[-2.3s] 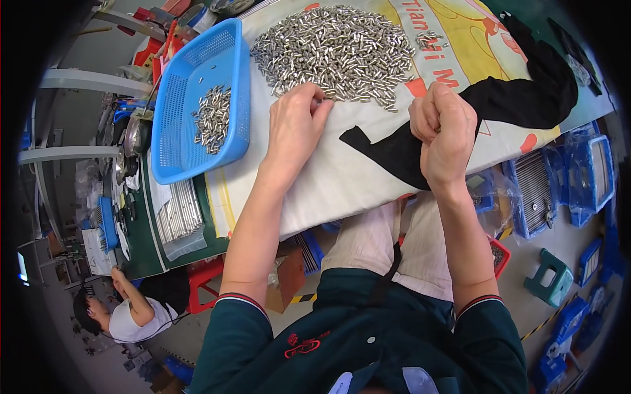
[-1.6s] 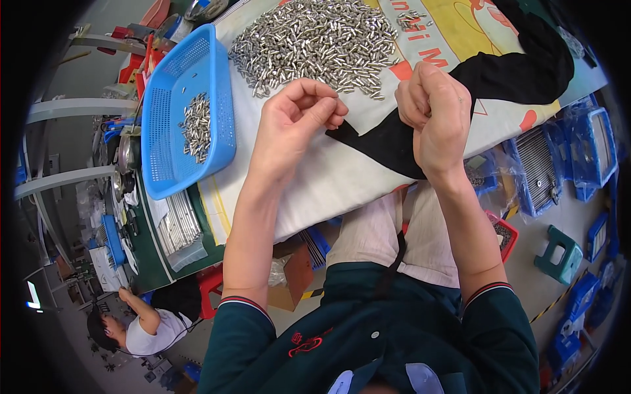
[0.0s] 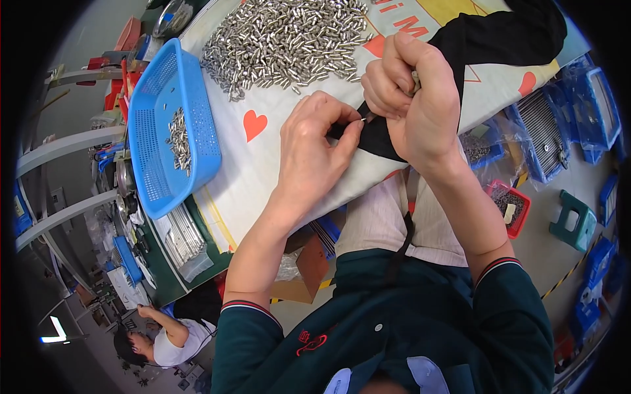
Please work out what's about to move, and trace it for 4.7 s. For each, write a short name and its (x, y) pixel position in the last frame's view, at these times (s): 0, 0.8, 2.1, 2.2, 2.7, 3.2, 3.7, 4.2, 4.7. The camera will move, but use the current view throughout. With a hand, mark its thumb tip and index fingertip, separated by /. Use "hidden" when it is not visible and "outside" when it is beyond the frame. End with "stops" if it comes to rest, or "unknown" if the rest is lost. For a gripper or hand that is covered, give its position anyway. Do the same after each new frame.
small silver metal pin: (363, 119) (363, 120) (333, 101) (331, 97) hidden hidden hidden hidden hidden
small silver metal pin: hidden hidden hidden hidden (303, 101) (305, 99) (333, 109) (365, 123) (365, 123)
left hand: (353, 126)/(349, 123) (353, 128)/(346, 125) (324, 96)/(338, 88) (319, 92)/(335, 85) (258, 76)/(285, 90) (300, 106)/(297, 95) (326, 116)/(322, 114) (356, 130)/(350, 130) (355, 130)/(349, 130)
right hand: (400, 38)/(408, 85) (388, 36)/(400, 86) (413, 28)/(411, 83) unknown

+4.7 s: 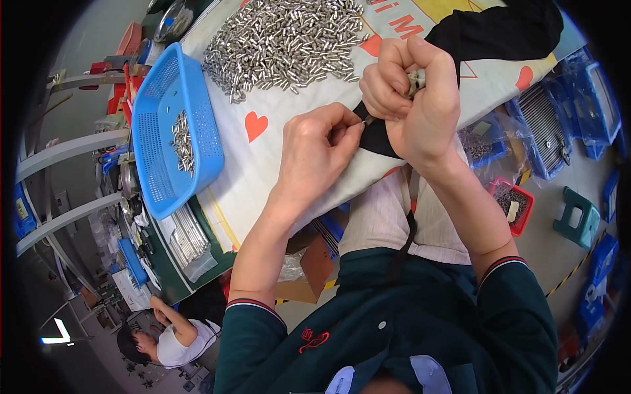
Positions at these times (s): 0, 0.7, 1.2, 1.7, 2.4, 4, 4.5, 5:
small scraping blade with wrapped handle: (412, 85) (380, 81) (393, 78) (397, 79) (402, 80) (416, 88) stops
small silver metal pin: (363, 122) (363, 122) (363, 118) (318, 96) hidden hidden hidden hidden
small silver metal pin: hidden hidden hidden hidden (290, 84) (363, 126) stops
left hand: (354, 129)/(348, 129) (354, 129)/(348, 128) (353, 124)/(350, 119) (309, 94)/(321, 85) (286, 92)/(279, 94) (349, 133)/(344, 134) stops
right hand: (411, 40)/(404, 87) (376, 42)/(379, 88) (385, 41)/(387, 82) unknown

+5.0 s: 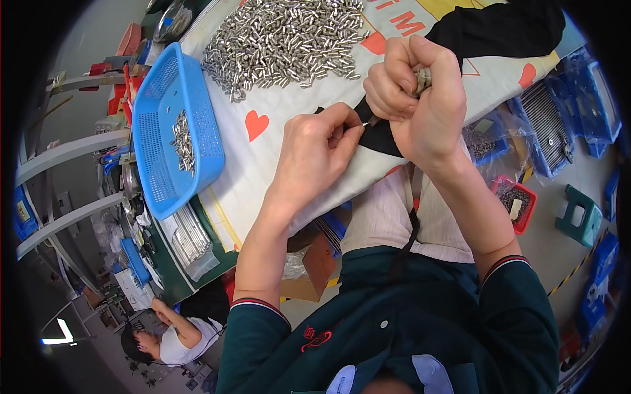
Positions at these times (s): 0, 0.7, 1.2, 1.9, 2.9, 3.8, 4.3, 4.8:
small scraping blade with wrapped handle: (419, 83) (397, 83) (409, 75) hidden (414, 75) hidden hidden hidden
small silver metal pin: (365, 124) (364, 124) (364, 124) (315, 95) hidden hidden hidden hidden
left hand: (353, 131)/(347, 130) (352, 132)/(345, 132) (357, 131)/(349, 125) (297, 89)/(313, 84) (295, 94)/(291, 92) (347, 128)/(341, 126) stops
right hand: (411, 39)/(414, 87) (389, 42)/(393, 87) (401, 37)/(405, 75) unknown

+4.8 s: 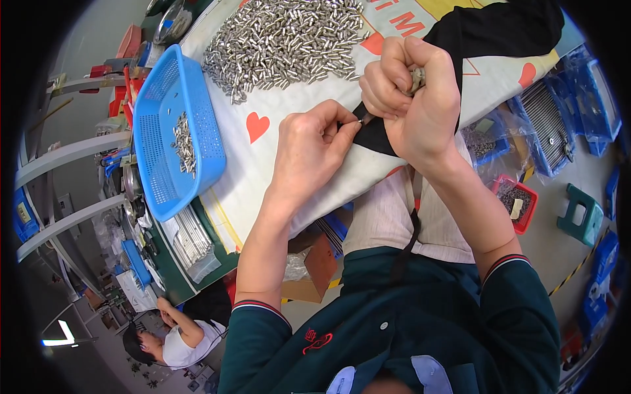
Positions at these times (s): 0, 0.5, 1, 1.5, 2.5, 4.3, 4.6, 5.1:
small scraping blade with wrapped handle: hidden (383, 87) (406, 65) (405, 74) (414, 73) (411, 75) (395, 78) (383, 71)
small silver metal pin: (360, 121) (358, 121) (360, 119) (313, 104) hidden hidden hidden hidden
small silver metal pin: hidden hidden hidden hidden (323, 77) hidden (361, 118) (361, 116)
left hand: (349, 125)/(345, 126) (348, 128)/(343, 129) (348, 125)/(344, 124) (314, 101)/(314, 97) (312, 87)/(307, 85) unknown

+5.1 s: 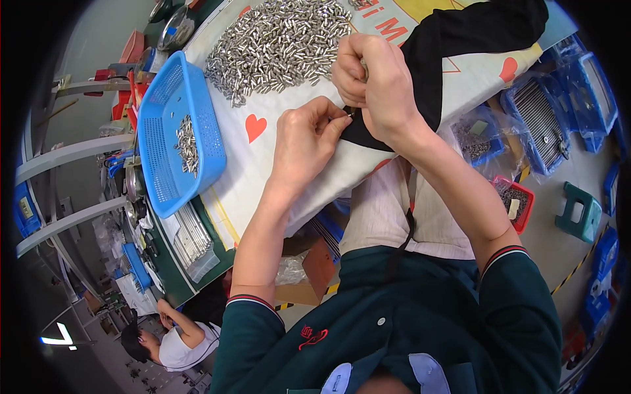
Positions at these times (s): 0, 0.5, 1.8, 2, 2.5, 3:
small scraping blade with wrapped handle: (364, 72) (386, 71) stops
left hand: (340, 123)/(335, 123) (343, 121)/(340, 118) (284, 87)/(303, 86) (288, 84)/(297, 94) (318, 88)/(309, 93) (352, 130)/(338, 124)
right hand: (352, 41)/(364, 75) (376, 34)/(382, 75) stops

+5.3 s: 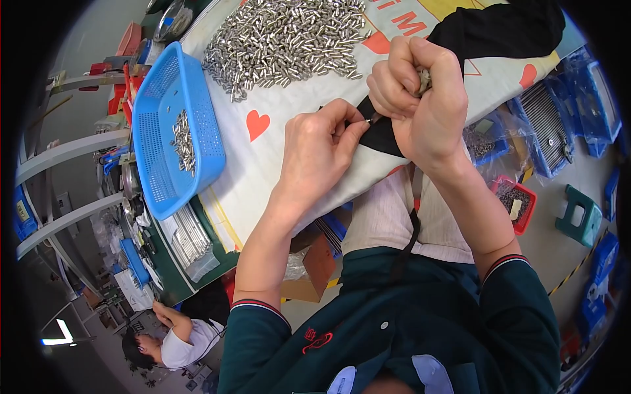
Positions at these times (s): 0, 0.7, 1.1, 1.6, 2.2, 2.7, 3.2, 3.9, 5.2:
small scraping blade with wrapped handle: (421, 83) (422, 78) (417, 76) (404, 86) (421, 74) (424, 74) (425, 74) (421, 76) (422, 86)
small silver metal pin: hidden (368, 121) (369, 121) (369, 120) (368, 120) (321, 90) hidden hidden hidden
right hand: (413, 42)/(416, 87) (413, 41)/(418, 81) (407, 38)/(414, 80) (395, 42)/(399, 91) (412, 32)/(414, 75) (419, 31)/(419, 77) (418, 31)/(418, 75) (416, 31)/(416, 78) (419, 44)/(418, 88)

